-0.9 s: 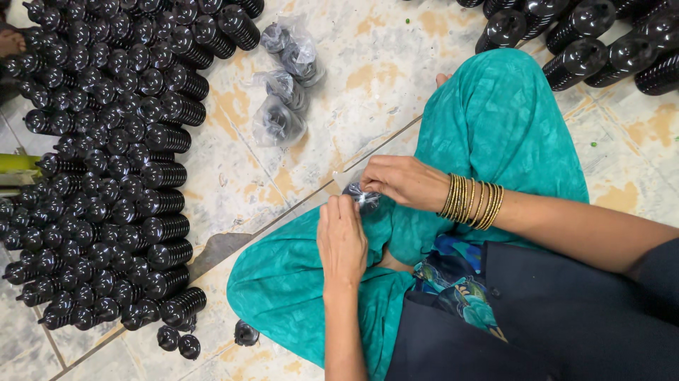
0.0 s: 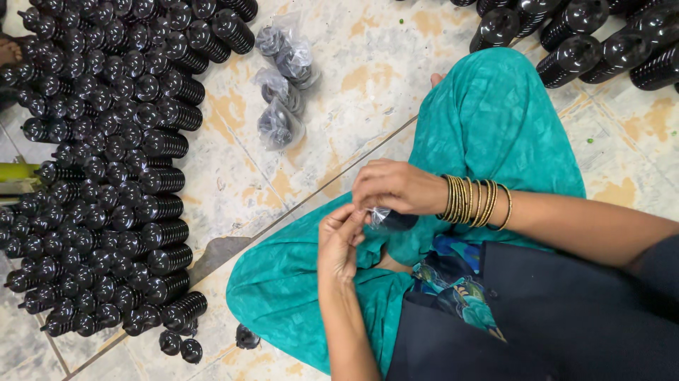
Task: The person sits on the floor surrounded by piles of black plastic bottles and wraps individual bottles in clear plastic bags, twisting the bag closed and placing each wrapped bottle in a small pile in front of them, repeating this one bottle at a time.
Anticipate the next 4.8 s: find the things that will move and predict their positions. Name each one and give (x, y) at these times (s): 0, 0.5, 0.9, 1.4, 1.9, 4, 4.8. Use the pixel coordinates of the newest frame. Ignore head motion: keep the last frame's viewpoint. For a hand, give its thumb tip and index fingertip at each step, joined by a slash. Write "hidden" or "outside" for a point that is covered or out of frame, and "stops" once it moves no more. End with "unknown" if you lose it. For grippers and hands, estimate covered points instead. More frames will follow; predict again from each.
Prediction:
clear bag of black plastic pieces: (388, 217) (372, 215) (369, 224) (363, 231) (383, 223) hidden hidden
clear bag of black plastic pieces: (280, 126) (280, 126) (280, 126) (280, 126) (280, 126) hidden (248, 128)
left hand: (362, 211)/(364, 207) (361, 215)/(355, 213) (358, 219)/(353, 221) (358, 223)/(351, 224) (366, 214)/(361, 212) (495, 147)/(495, 137) (271, 252)/(264, 245)
right hand: (368, 208)/(358, 205) (371, 215)/(351, 197) (367, 224)/(353, 211) (369, 234)/(357, 222) (372, 213)/(368, 204) outside (273, 150)/(228, 118)

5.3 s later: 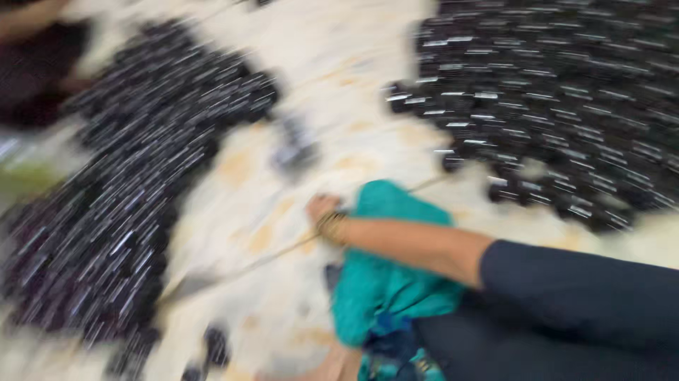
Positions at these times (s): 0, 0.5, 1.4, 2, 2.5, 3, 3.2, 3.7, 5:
clear bag of black plastic pieces: (318, 197) (369, 199) (345, 260) (326, 276) (336, 266) (351, 277) (348, 270) (375, 278) (389, 267)
left hand: (322, 328)/(319, 323) (360, 231)/(354, 224) (313, 239)/(314, 240) (303, 263)/(302, 264) (337, 276)/(337, 271) (366, 300)/(346, 246) (370, 289)/(357, 249) (392, 306)/(373, 255) (382, 263)/(384, 228)
right hand: (308, 216)/(311, 214) (350, 219)/(347, 192) (357, 224)/(338, 233) (352, 231)/(345, 233) (353, 290)/(336, 242) (373, 296)/(355, 257) (377, 255)/(374, 243) (385, 248)/(384, 245) (400, 260)/(393, 253)

